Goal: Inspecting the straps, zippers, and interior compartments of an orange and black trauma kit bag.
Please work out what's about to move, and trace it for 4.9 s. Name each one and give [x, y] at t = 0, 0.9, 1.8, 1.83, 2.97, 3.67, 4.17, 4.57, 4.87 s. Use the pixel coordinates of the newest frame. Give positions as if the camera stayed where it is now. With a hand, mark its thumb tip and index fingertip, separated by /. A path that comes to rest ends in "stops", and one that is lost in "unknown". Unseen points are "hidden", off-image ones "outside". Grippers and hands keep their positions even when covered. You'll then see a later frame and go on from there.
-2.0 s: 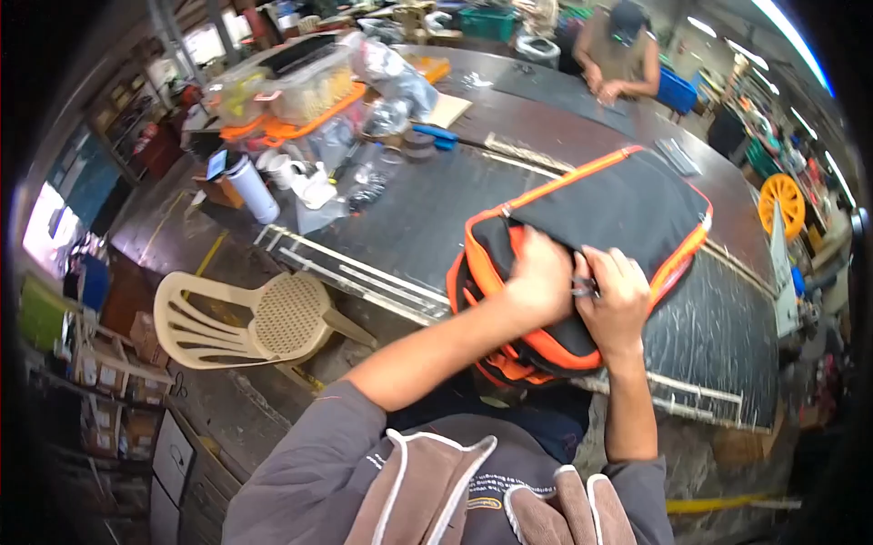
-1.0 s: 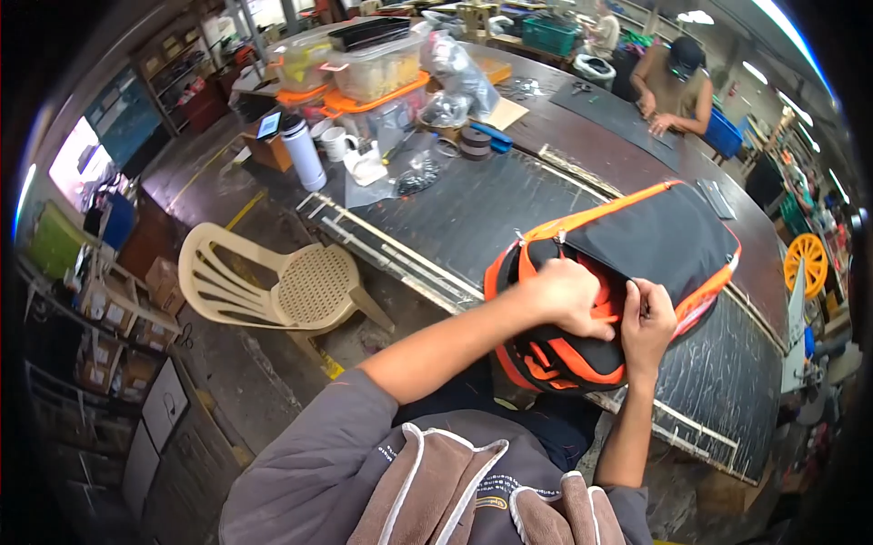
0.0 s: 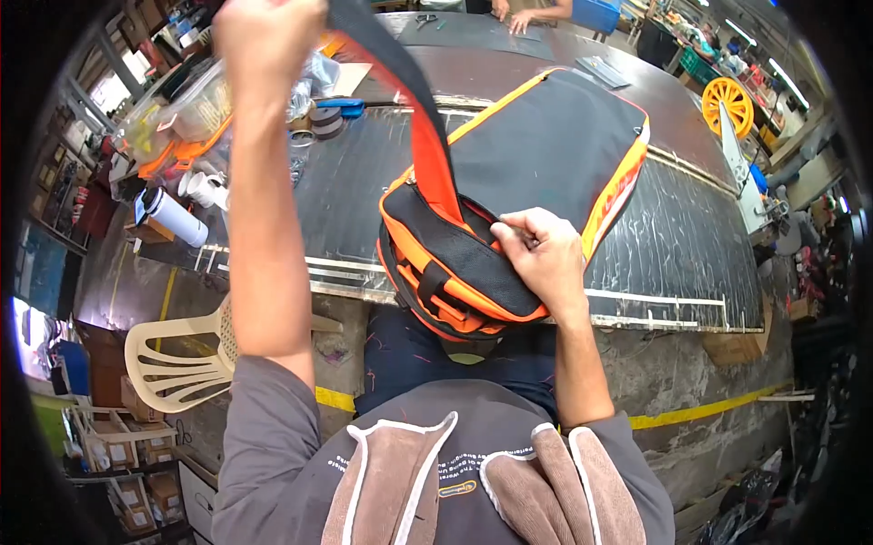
orange and black trauma kit bag: [518, 184] [542, 177] [546, 173] [548, 171] [534, 180] [522, 162] [502, 169] [508, 171] [512, 167]
small metal thread snips: hidden [555, 250] [587, 197] [590, 195] hidden [545, 233] [497, 217] [496, 231] [507, 234]
left hand: outside [528, 247]/[508, 236] [439, 273]/[473, 236] [419, 254]/[467, 239] [294, 104]/[318, 106] [479, 187]/[496, 178] [340, 144]/[371, 141] [359, 152]/[385, 153] [427, 115]/[444, 123]
right hand: [501, 228]/[510, 224] [534, 224]/[542, 230] [557, 178]/[558, 190] [549, 181]/[551, 192] [488, 206]/[485, 196] [482, 235]/[509, 202] [433, 237]/[469, 215] [440, 245]/[473, 218] [479, 226]/[481, 212]

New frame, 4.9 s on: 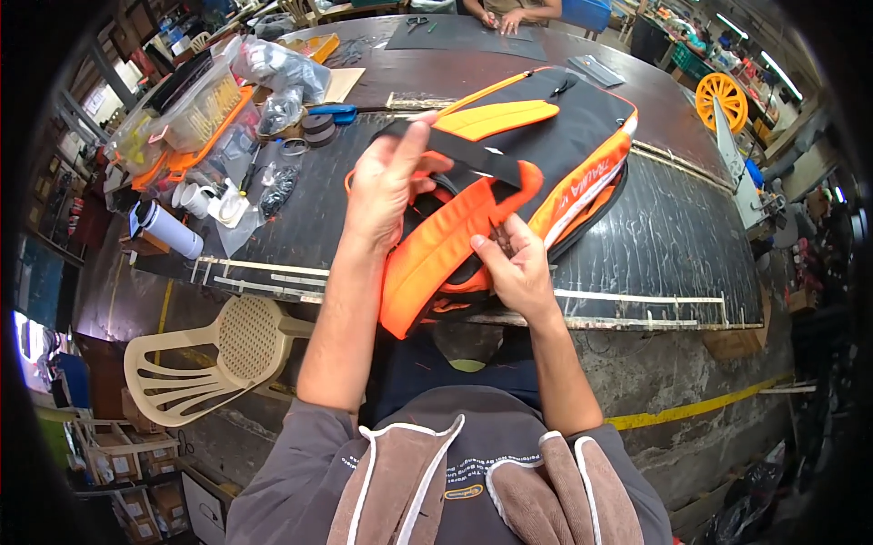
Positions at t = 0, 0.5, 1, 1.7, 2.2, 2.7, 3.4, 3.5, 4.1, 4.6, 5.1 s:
orange and black trauma kit bag: [505, 170] [502, 171] [484, 176] [506, 171] [496, 178] [488, 179] [476, 178] [473, 177] [484, 180] stops
small metal thread snips: [502, 240] [523, 235] [535, 249] [553, 275] [633, 234] [581, 248] [454, 188] [435, 181] [467, 194] [500, 208] [508, 196]
left hand: [415, 121]/[433, 127] [432, 109]/[451, 109] [289, 131]/[300, 116] [461, 374]/[502, 311] [413, 191]/[385, 153] [354, 193]/[379, 180] [327, 216]/[351, 188] [327, 217]/[352, 189] [384, 235]/[410, 198] [416, 253]/[443, 203] [412, 242]/[447, 163]
right hand: [473, 232]/[475, 217] [496, 240]/[498, 237] [508, 248]/[510, 249] [555, 244]/[540, 230] [616, 238]/[615, 216] [563, 253]/[557, 243] [411, 198]/[434, 182] [421, 182]/[440, 172] [497, 186]/[502, 166] [461, 202]/[465, 190] [474, 191]/[461, 192]

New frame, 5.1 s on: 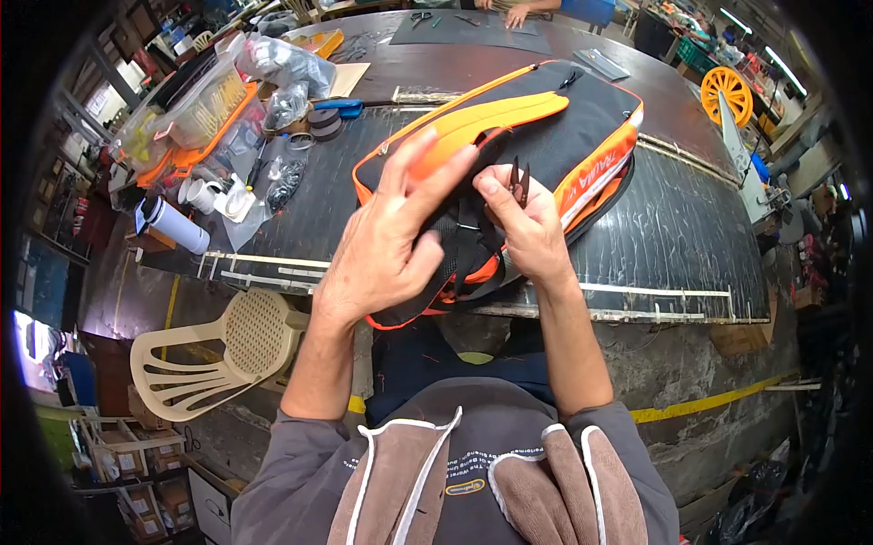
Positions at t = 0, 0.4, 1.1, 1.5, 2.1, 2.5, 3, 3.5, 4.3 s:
small metal thread snips: [518, 187] [527, 183] [500, 160] [496, 170] [481, 238] [492, 247] [507, 192] [497, 167] [576, 170]
left hand: [424, 232]/[459, 153] [438, 189]/[535, 131] [439, 200]/[434, 178] [445, 179]/[442, 169] [420, 202]/[405, 198] [460, 223]/[449, 218] [417, 189]/[408, 184] [419, 163]/[385, 121] [500, 237]/[512, 225]
right hand: [485, 181]/[472, 183] [494, 175]/[484, 168] [465, 155]/[458, 160] [454, 167]/[454, 164] [462, 242]/[484, 217] [476, 244]/[496, 233] [487, 196]/[478, 190] [458, 166]/[461, 170] [537, 158]/[537, 154]

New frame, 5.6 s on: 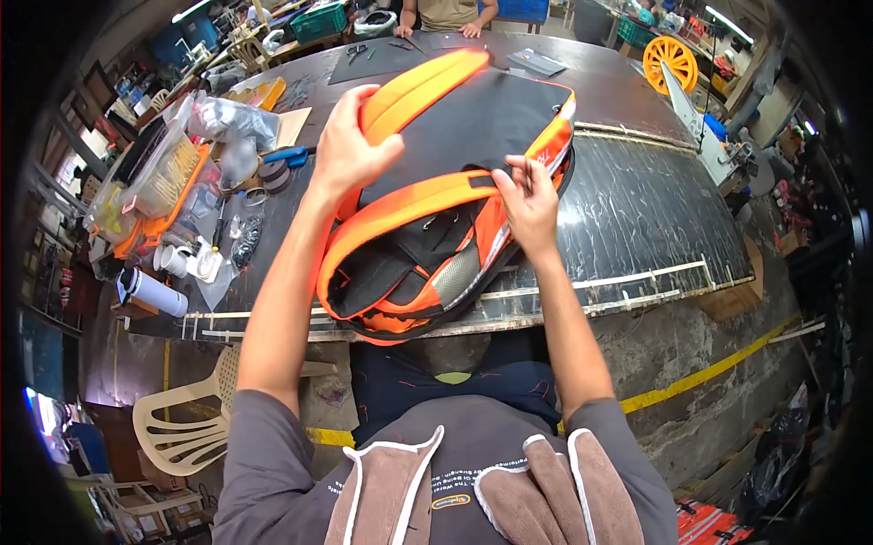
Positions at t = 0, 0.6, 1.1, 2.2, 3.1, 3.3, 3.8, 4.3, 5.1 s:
orange and black trauma kit bag: [447, 184] [455, 193] [442, 184] [422, 189] [405, 201] [408, 201] [404, 203] stops
small metal thread snips: [527, 180] [613, 192] [622, 179] [458, 200] [444, 190] [446, 174] [404, 199] [404, 259] [397, 288]
left hand: [403, 138]/[378, 95] [415, 231]/[411, 191] [511, 236]/[534, 191] [412, 217]/[422, 183] [365, 204]/[372, 170] [376, 210]/[372, 188] [361, 202]/[349, 206] [334, 240]/[327, 234] [349, 263]/[334, 258]
right hand: [496, 175]/[507, 161] [625, 159]/[610, 175] [599, 150]/[592, 153] [401, 230]/[413, 183] [406, 191]/[404, 194] [410, 178]/[400, 194] [363, 192]/[375, 187] [386, 265]/[401, 237] [383, 287]/[401, 276]

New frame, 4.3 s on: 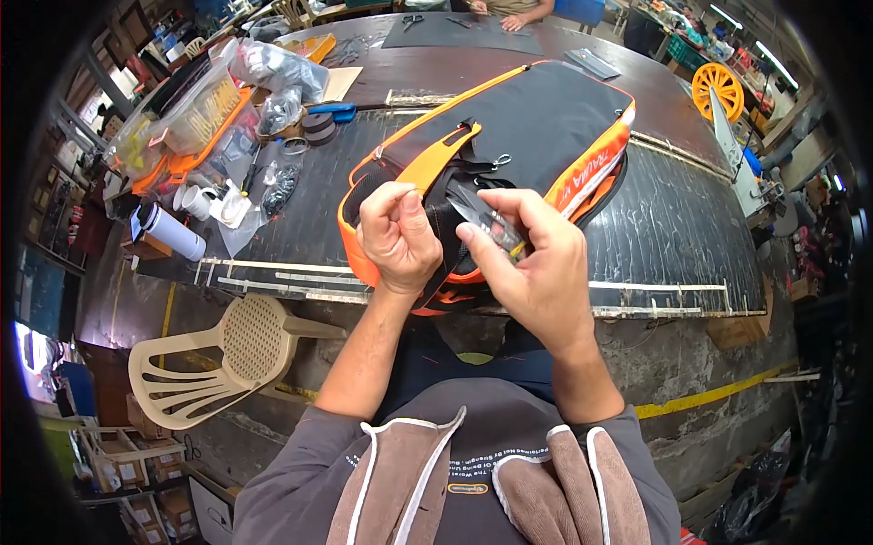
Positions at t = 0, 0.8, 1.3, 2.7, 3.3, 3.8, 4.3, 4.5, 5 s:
small metal thread snips: [491, 225] [479, 253] [473, 261] [555, 192] [540, 195] [556, 192] [557, 216] [564, 215] [583, 212]
left hand: [410, 194]/[402, 186] [425, 220]/[409, 213] [426, 233]/[411, 220] [470, 170]/[448, 116] [471, 187]/[472, 139] [502, 201]/[500, 180] [506, 201]/[505, 174] [509, 205]/[513, 178] [515, 218]/[536, 194]
right hand: [473, 228]/[491, 202] [465, 250]/[485, 242] [455, 260]/[475, 251] [503, 182]/[519, 166] [489, 206]/[505, 162] [533, 203]/[546, 164] [529, 189]/[536, 180] [532, 190]/[538, 184] [567, 213]/[575, 204]

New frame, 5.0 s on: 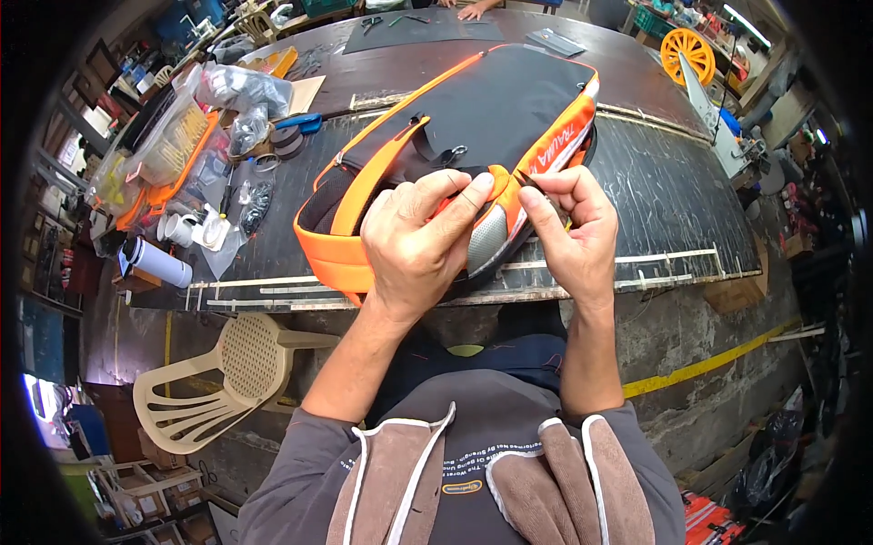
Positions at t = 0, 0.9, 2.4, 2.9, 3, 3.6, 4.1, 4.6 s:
small metal thread snips: [540, 189] [554, 211] [551, 205] [537, 209] [536, 209] [540, 212] [546, 207] [545, 216]
left hand: [470, 205]/[485, 177] [501, 242]/[492, 242] [477, 189]/[474, 188] [490, 199]/[486, 192] [491, 199]/[487, 193] [499, 190]/[497, 186] [495, 180]/[485, 171] [492, 198]/[479, 173]
right hand: [523, 192]/[532, 182] [522, 227]/[528, 179] [536, 202]/[542, 193] [517, 203]/[533, 200] [517, 203]/[532, 199] [510, 209]/[523, 191] [534, 202]/[537, 192] [532, 211]/[537, 210]

